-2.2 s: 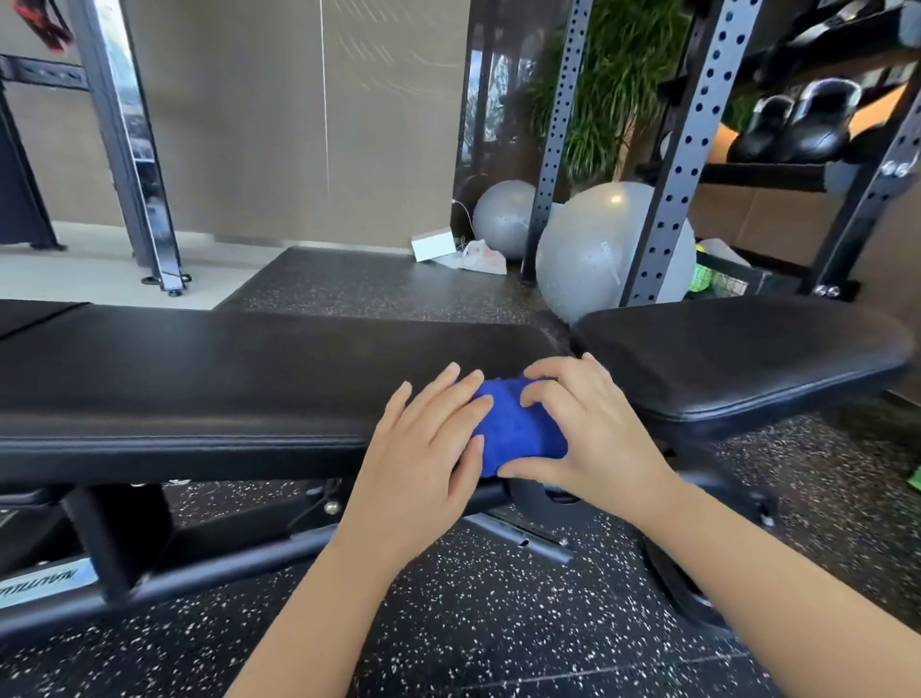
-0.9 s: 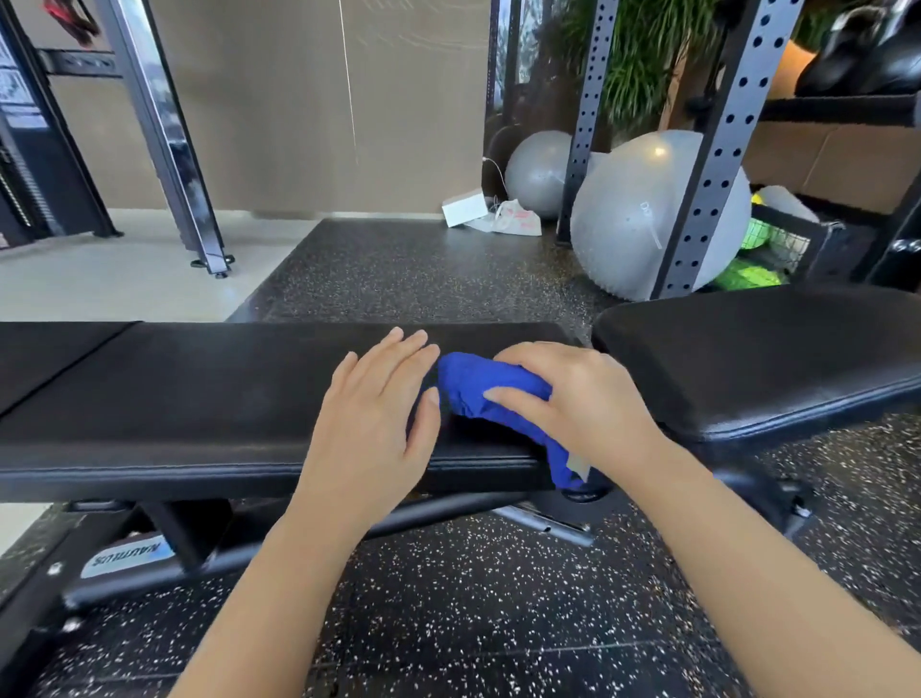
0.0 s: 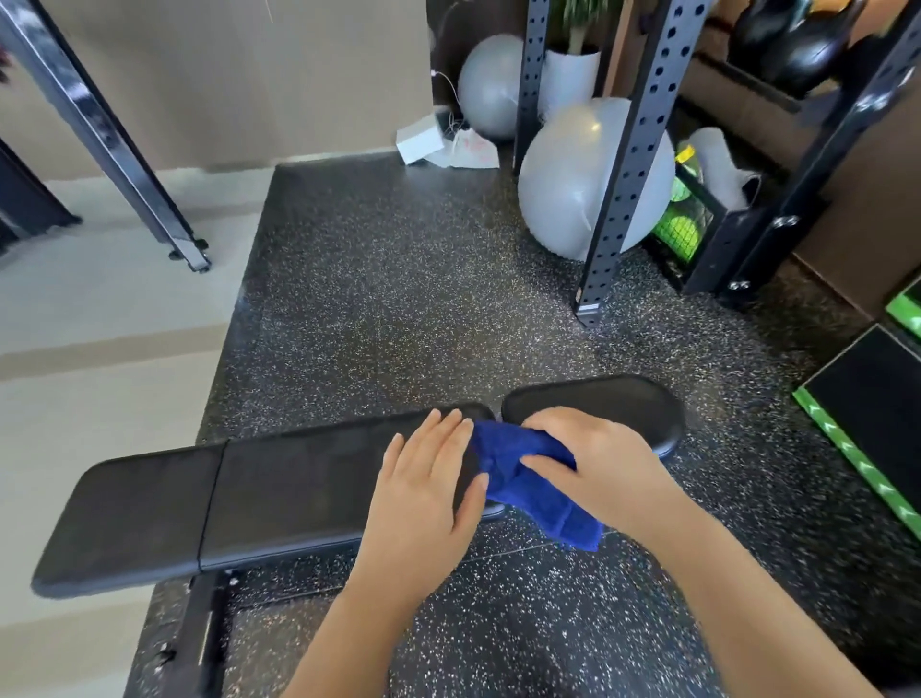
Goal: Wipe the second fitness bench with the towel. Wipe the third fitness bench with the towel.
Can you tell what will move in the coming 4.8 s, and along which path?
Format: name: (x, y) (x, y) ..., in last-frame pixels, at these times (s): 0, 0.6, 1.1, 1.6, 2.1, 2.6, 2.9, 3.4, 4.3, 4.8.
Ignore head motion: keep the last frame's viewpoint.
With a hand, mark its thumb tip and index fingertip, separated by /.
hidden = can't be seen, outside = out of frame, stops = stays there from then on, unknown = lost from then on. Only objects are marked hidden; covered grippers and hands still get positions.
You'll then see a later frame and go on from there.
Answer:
blue towel: (532, 478) outside outside outside hidden hidden hidden hidden hidden hidden
left hand: (476, 473)/(464, 426) outside outside unknown
right hand: (525, 447)/(514, 424) outside outside outside unknown

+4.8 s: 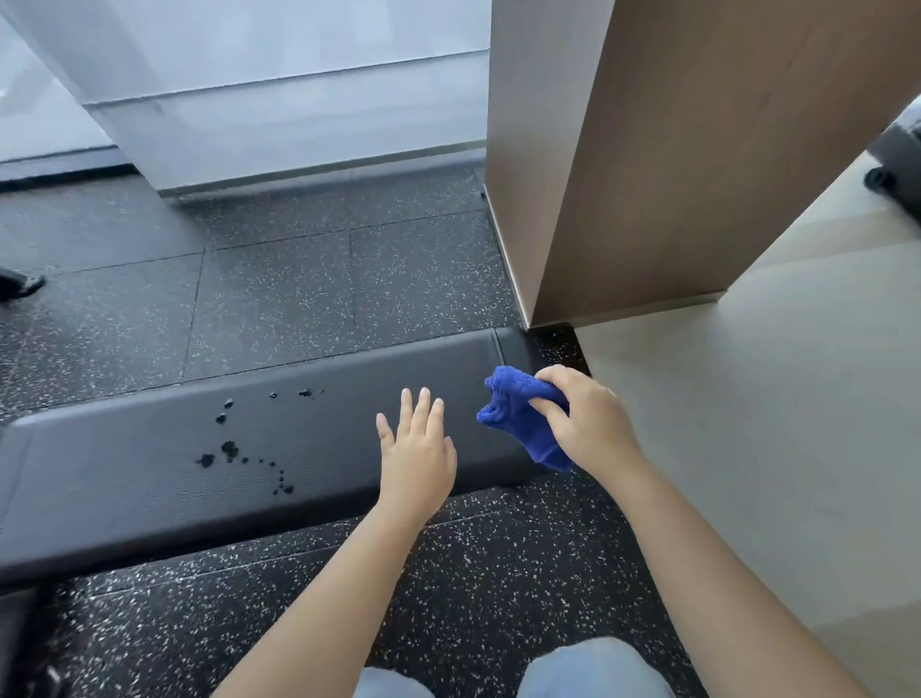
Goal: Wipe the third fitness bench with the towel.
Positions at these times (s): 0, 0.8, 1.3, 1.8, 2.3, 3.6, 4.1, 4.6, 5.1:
blue towel: (527, 413) (516, 362) (498, 415) (506, 406) (519, 353) (527, 336) (550, 379) (544, 432) (531, 424)
left hand: (444, 431)/(435, 389) (458, 410)/(449, 379) (453, 410)/(449, 378) (460, 410)/(457, 379) (486, 394)/(480, 362) (496, 400)/(486, 360) (494, 395)/(486, 358) (490, 392)/(485, 360) (473, 401)/(469, 367)
right hand: (536, 393)/(532, 387) (523, 356)/(530, 345) (501, 439)/(503, 422) (483, 431)/(492, 396) (500, 366)/(511, 333) (519, 344)/(520, 322) (539, 384)/(544, 359) (518, 438)/(543, 410) (507, 438)/(517, 408)

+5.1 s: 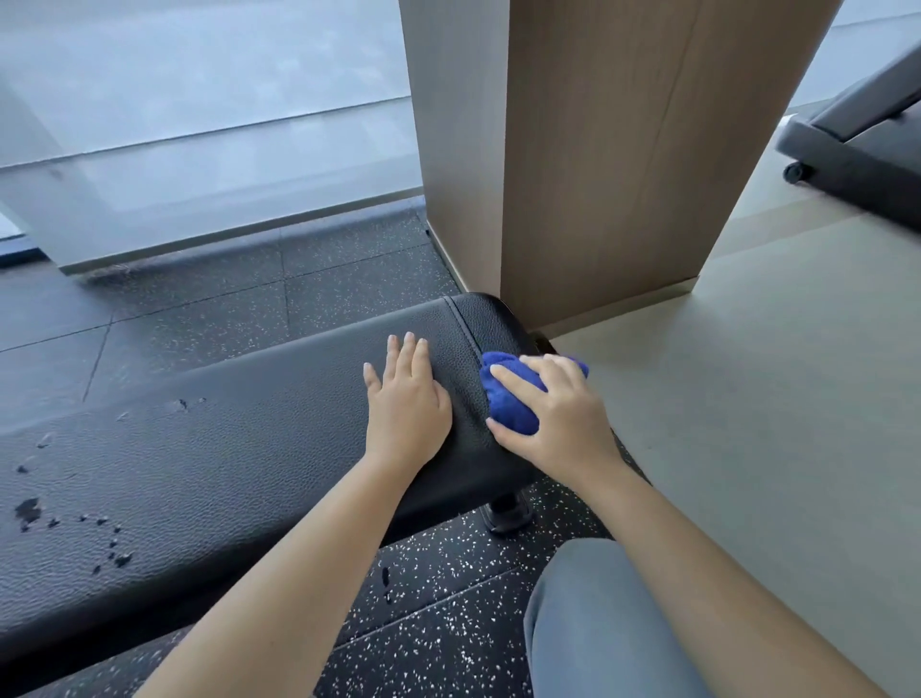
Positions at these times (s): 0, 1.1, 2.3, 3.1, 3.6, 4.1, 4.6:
blue towel: (521, 390) (484, 385) (432, 327) (405, 346) (395, 366) (378, 338) (415, 432)
left hand: (431, 377)/(419, 333) (385, 389)/(365, 350) (369, 389)/(346, 351) (316, 427)/(291, 384) (309, 415)/(290, 371) (299, 424)/(286, 390) (298, 422)/(287, 388)
right hand: (489, 417)/(497, 375) (439, 431)/(431, 378) (382, 363)/(380, 322) (345, 385)/(348, 339) (329, 400)/(334, 330) (318, 375)/(335, 343) (345, 470)/(356, 419)

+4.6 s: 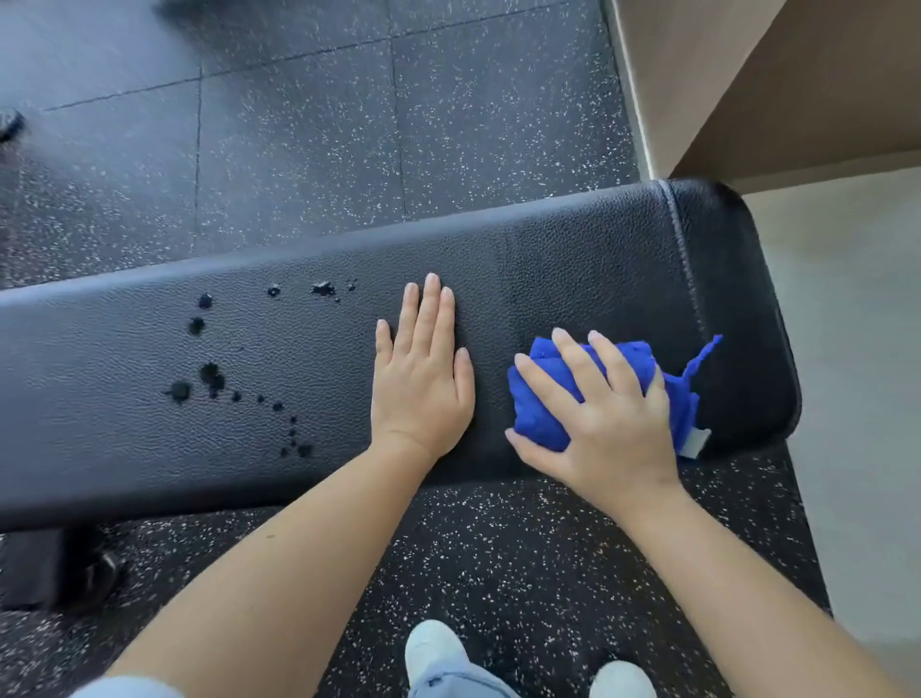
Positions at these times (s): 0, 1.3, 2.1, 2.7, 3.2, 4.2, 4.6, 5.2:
blue towel: (597, 394) (576, 347) (492, 238) (477, 251) (462, 386) (380, 386) (354, 319) (322, 253)
left hand: (462, 346)/(444, 287) (459, 349)/(442, 289) (407, 376)/(398, 316) (403, 374)/(400, 318) (321, 406)/(330, 355) (205, 410)/(202, 350) (201, 407)/(194, 347) (203, 407)/(187, 344)
right hand: (511, 416)/(525, 353) (494, 363)/(518, 311) (411, 255)/(442, 211) (395, 265)/(425, 222) (385, 403)/(410, 351) (310, 405)/(326, 351) (280, 343)/(306, 292) (240, 264)/(277, 218)

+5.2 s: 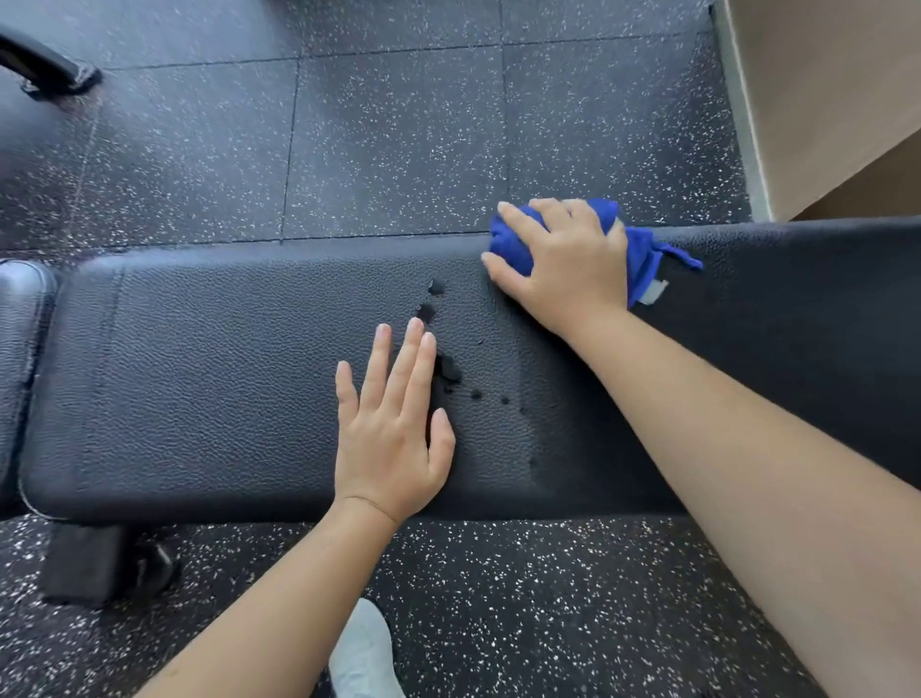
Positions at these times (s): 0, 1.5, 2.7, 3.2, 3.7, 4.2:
blue towel: (568, 250) (534, 403) (458, 443) (457, 363) (443, 277) (439, 426)
left hand: (438, 405)/(422, 334) (330, 409)/(338, 346) stops
right hand: (485, 253)/(507, 209) (453, 420)/(472, 360) (391, 463)/(404, 389) (385, 383)/(411, 326) (365, 290)/(396, 247) (363, 449)/(381, 391)

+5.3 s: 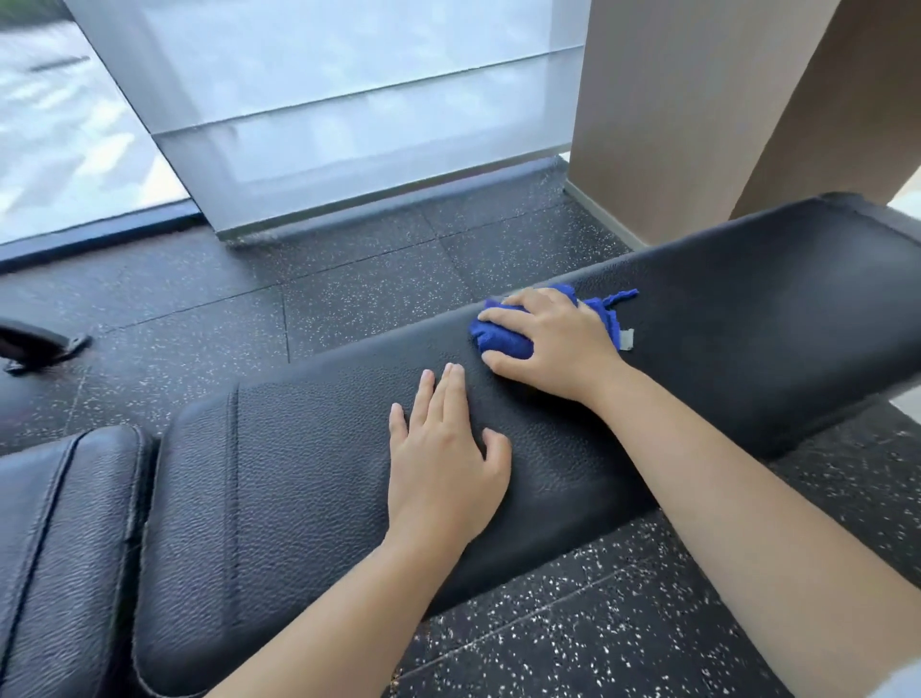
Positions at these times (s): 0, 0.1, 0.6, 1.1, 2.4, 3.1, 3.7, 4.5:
blue towel: (540, 325) (548, 348) (560, 448) (461, 403) (438, 463) (401, 465) (236, 569) (213, 436)
left hand: (488, 422)/(454, 353) (474, 418)/(438, 351) (430, 453)/(430, 402) (324, 515)/(316, 433) (324, 513)/(316, 461) (293, 508)/(272, 438) (131, 578)/(119, 512) (74, 607)/(92, 535)
right hand: (478, 352)/(477, 309) (493, 377)/(483, 331) (485, 491)/(486, 437) (383, 433)/(398, 374) (371, 527)/(369, 453) (342, 532)/(333, 458) (136, 674)/(170, 577) (131, 492)/(144, 432)

